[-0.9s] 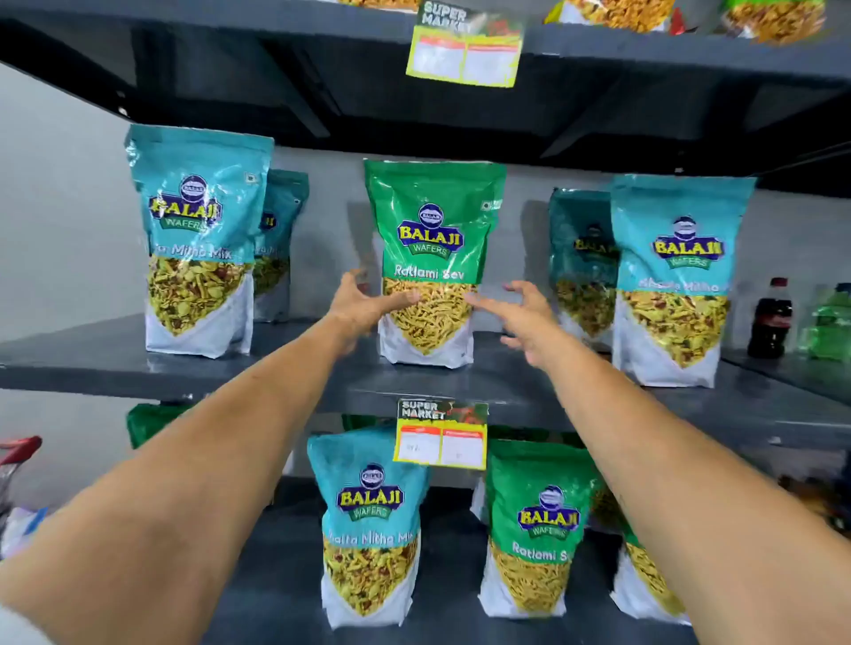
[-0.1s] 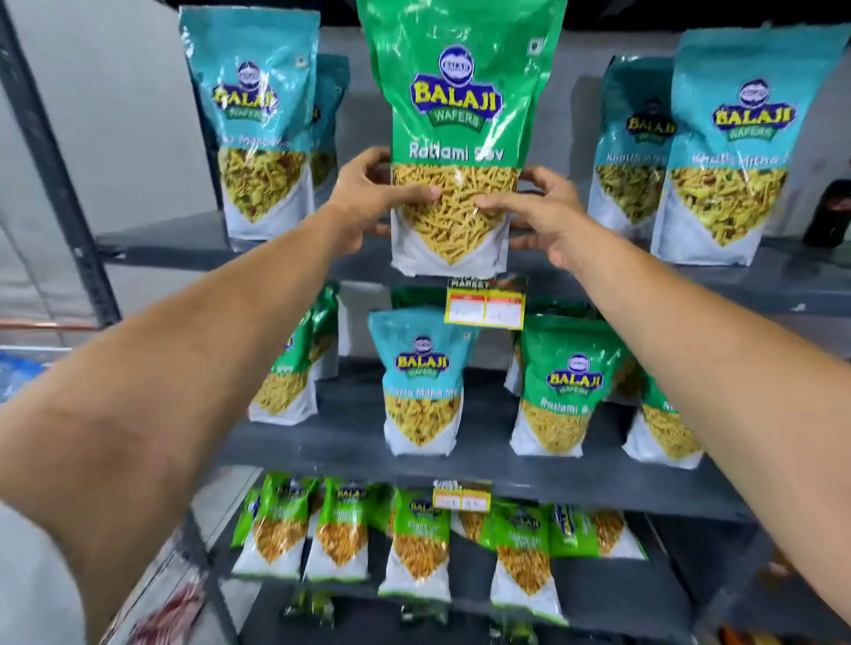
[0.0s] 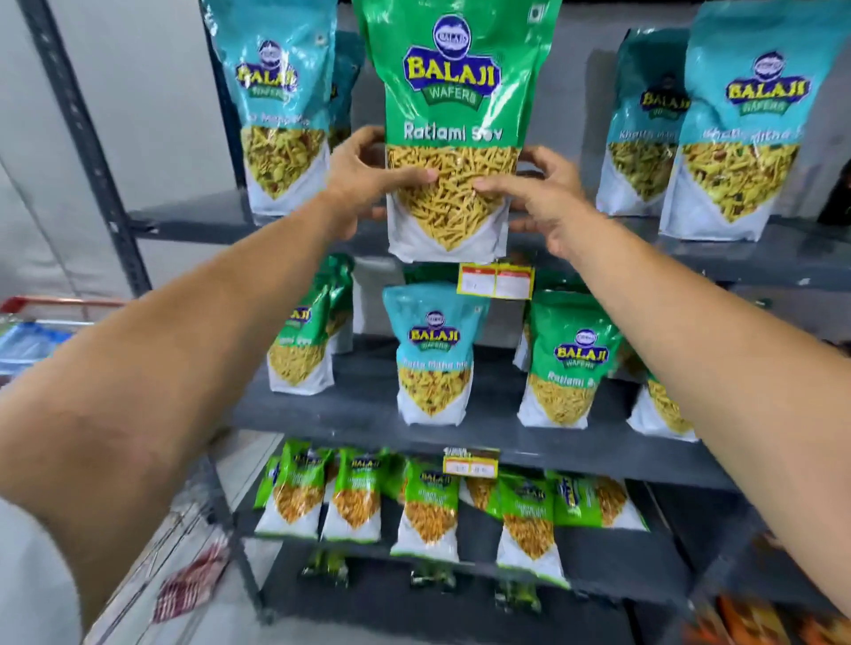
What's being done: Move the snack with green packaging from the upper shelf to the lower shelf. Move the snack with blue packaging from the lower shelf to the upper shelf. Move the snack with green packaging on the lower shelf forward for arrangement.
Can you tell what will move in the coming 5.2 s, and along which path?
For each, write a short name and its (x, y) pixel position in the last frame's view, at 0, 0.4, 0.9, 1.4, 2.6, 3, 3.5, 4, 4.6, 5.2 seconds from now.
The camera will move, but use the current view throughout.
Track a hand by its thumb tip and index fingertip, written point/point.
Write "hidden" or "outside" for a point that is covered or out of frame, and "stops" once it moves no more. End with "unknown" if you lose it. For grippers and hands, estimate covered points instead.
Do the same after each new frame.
green Balaji Ratlami Sev pouch: (451, 113) (344, 273) (327, 340) (340, 358) (340, 358) (340, 358) (340, 358) (340, 358) (340, 358) (336, 349)
blue Balaji Khatta Mitha Mix pouch: (435, 355) (435, 355) (435, 355) (435, 355) (477, 356) (516, 149) (495, 121) (490, 134) stops
left hand: (435, 175)/(406, 140) (333, 340)/(306, 299) (320, 381)/(300, 352) (358, 420)/(338, 418) (458, 433)/(428, 394) (498, 242)/(452, 208) (484, 173)/(452, 153) (465, 160)/(426, 141) (399, 383)/(370, 362) (343, 398)/(304, 371)
right hand: (471, 183)/(496, 157) (366, 343)/(394, 316) (341, 379)/(365, 357) (406, 408)/(421, 402) (496, 445)/(521, 397) (534, 255)/(567, 222) (507, 187)/(529, 168) (526, 174)/(550, 165) (467, 415)/(481, 391) (354, 402)/(381, 369)

